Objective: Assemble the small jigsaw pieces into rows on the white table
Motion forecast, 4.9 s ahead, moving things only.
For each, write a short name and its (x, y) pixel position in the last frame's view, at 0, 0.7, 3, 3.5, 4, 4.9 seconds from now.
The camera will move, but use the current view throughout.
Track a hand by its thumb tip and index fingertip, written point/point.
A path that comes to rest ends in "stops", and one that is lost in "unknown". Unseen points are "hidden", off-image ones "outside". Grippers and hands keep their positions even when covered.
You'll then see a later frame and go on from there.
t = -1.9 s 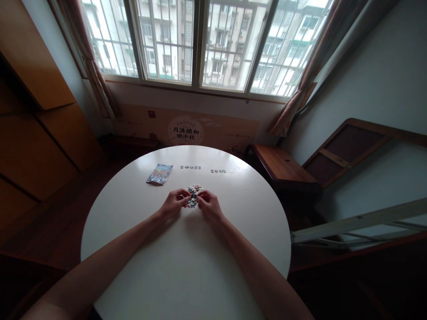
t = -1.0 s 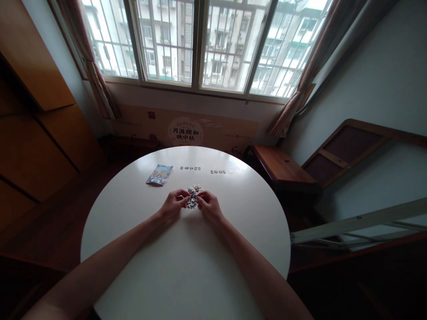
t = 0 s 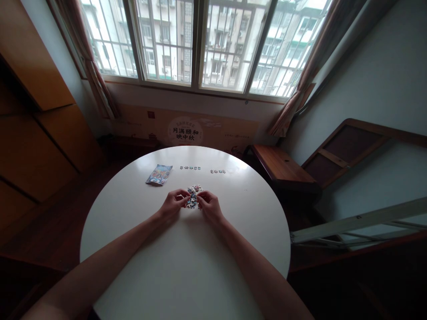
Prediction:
small blue jigsaw piece: (193, 196) (192, 195) (206, 189) (206, 189) (207, 188) (224, 182)
right hand: (196, 196)/(197, 197) (196, 198)/(196, 198) (209, 190)/(210, 192) (209, 190)/(209, 192) (210, 190)/(210, 191) (219, 188)/(223, 184)

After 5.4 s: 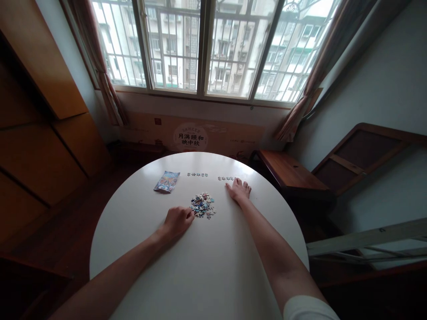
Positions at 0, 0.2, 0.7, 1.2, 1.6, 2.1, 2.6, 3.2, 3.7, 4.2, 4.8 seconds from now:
small light blue jigsaw piece: hidden hidden hidden hidden hidden (209, 201) (207, 199) (197, 210) stops
left hand: (193, 212)/(188, 219) (193, 212)/(188, 219) (193, 212)/(189, 220) (193, 211)/(187, 220) (193, 213)/(186, 221) (192, 212)/(185, 220) (193, 209)/(188, 216) (195, 210)/(194, 213) stops
right hand: (227, 183)/(236, 178) (229, 182)/(236, 178) (230, 182)/(236, 177) (215, 198)/(215, 194) (210, 202)/(208, 197) (211, 203)/(209, 202) (208, 199)/(207, 199) (198, 212)/(199, 212) (200, 211)/(199, 210) stops

